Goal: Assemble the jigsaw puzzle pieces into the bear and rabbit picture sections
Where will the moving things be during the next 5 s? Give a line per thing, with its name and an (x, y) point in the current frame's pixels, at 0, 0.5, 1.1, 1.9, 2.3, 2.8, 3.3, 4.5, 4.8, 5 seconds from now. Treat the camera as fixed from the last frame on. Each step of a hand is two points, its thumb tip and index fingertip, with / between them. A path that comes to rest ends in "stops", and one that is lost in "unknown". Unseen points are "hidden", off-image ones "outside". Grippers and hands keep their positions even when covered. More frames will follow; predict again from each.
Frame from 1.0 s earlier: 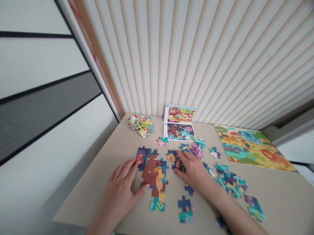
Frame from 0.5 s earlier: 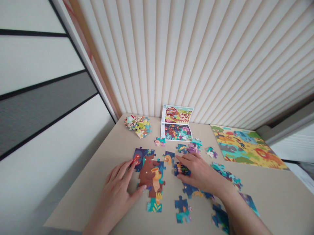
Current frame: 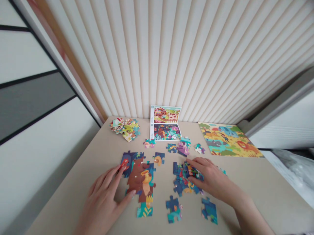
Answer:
dark navy puzzle edge piece: (194, 172) (188, 167) (189, 167) (189, 167) (189, 167) (189, 167) (189, 167) (178, 158) stops
left hand: (129, 188)/(124, 168) (129, 188)/(124, 167) (130, 189)/(125, 167) (128, 188)/(124, 166) (128, 188)/(124, 166) (125, 187)/(121, 165) (139, 189)/(145, 169) (176, 160)/(180, 151) stops
right hand: (191, 175)/(186, 160) (190, 160)/(184, 152) (224, 174)/(220, 168) (224, 189)/(220, 182) (240, 186)/(235, 182) (248, 186)/(240, 182) (223, 183)/(225, 174) (216, 188)/(217, 178) stops

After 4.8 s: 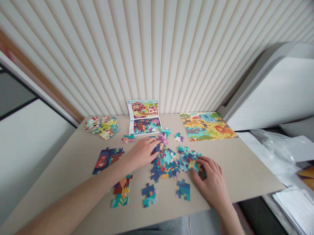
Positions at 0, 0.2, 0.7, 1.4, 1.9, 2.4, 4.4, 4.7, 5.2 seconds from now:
dark navy puzzle edge piece: (157, 148) (156, 148) (158, 142) (152, 141) stops
blue puzzle piece with small green figure: hidden hidden hidden (155, 158) (143, 157) (141, 163) (142, 168) (142, 168) (143, 162)
left hand: (157, 151)/(161, 142) (156, 151)/(161, 143) (155, 147)/(159, 140) (153, 163)/(157, 153) (138, 164)/(142, 151) (137, 170)/(140, 157) (133, 170)/(139, 164) (135, 173)/(136, 174) (130, 168)/(135, 166)
right hand: (194, 170)/(196, 163) (194, 170)/(195, 163) (193, 169)/(193, 159) (194, 169)/(193, 161) (194, 170)/(192, 161) (195, 170)/(194, 162) (153, 167)/(143, 168) (149, 164)/(143, 159) (148, 164)/(143, 155)

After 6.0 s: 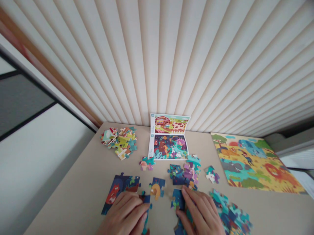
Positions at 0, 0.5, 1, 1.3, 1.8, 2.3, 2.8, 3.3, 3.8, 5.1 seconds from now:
blue puzzle piece with small green figure: (178, 199) (177, 200) (176, 200) (175, 198) (169, 198) (172, 194) (176, 196) stops
left hand: (140, 209)/(149, 209) (141, 208)/(150, 204) (142, 204)/(149, 201) (127, 185)/(132, 179) (138, 197)/(144, 185) (116, 172)/(119, 162) (121, 175)/(122, 163) (154, 147)/(153, 141) unknown
right hand: (185, 207)/(182, 193) (182, 211)/(181, 192) (178, 210)/(178, 189) (177, 206)/(178, 185) (173, 206)/(170, 187) (176, 204)/(172, 197) (180, 203)/(174, 197) (189, 147)/(187, 144) (184, 144)/(184, 134) (195, 149)/(194, 144)

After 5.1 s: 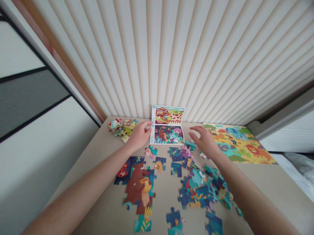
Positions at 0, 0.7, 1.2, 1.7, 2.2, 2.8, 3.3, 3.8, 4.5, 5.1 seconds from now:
dark navy puzzle edge piece: (176, 155) (176, 155) (176, 155) (176, 155) (182, 154) (169, 164) (161, 166) (155, 159) (155, 158) (151, 154)
left hand: (153, 128)/(153, 124) (113, 205)/(117, 187) (118, 201)/(122, 183) (118, 202)/(122, 183) (115, 203)/(120, 186) (160, 166)/(164, 154) (156, 171)/(156, 170) (153, 166)/(151, 164) (153, 165)/(151, 163) (150, 161)/(149, 159)
right hand: (190, 133)/(189, 130) outside/(213, 222) (217, 220)/(211, 212) (172, 159)/(178, 151) (179, 158)/(180, 148) (174, 169)/(169, 151) (172, 159)/(168, 150) (175, 122)/(178, 124) (184, 115)/(182, 115) (183, 115)/(181, 115)

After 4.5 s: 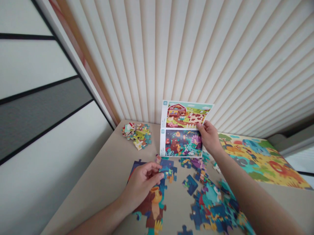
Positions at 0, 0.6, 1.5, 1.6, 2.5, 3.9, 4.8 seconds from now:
dark navy puzzle edge piece: (167, 167) (163, 162) (153, 154) (145, 145) (153, 157) (150, 162) (150, 163)
left hand: (164, 174)/(162, 171) (161, 169)/(160, 167) (151, 159)/(150, 156) (144, 152)/(143, 149) (146, 161)/(147, 156) (148, 187)/(151, 170) (146, 186)/(152, 170)
right hand: (197, 123)/(194, 122) (196, 123)/(193, 122) (194, 125)/(193, 126) (193, 125)/(192, 127) (157, 153)/(156, 153) (154, 159)/(153, 158) (164, 170)/(156, 162)

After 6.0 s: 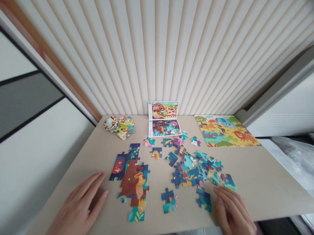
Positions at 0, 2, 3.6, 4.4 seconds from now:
right hand: (217, 201)/(213, 195) (231, 229)/(226, 218) (179, 195)/(174, 184) (190, 161)/(190, 149)

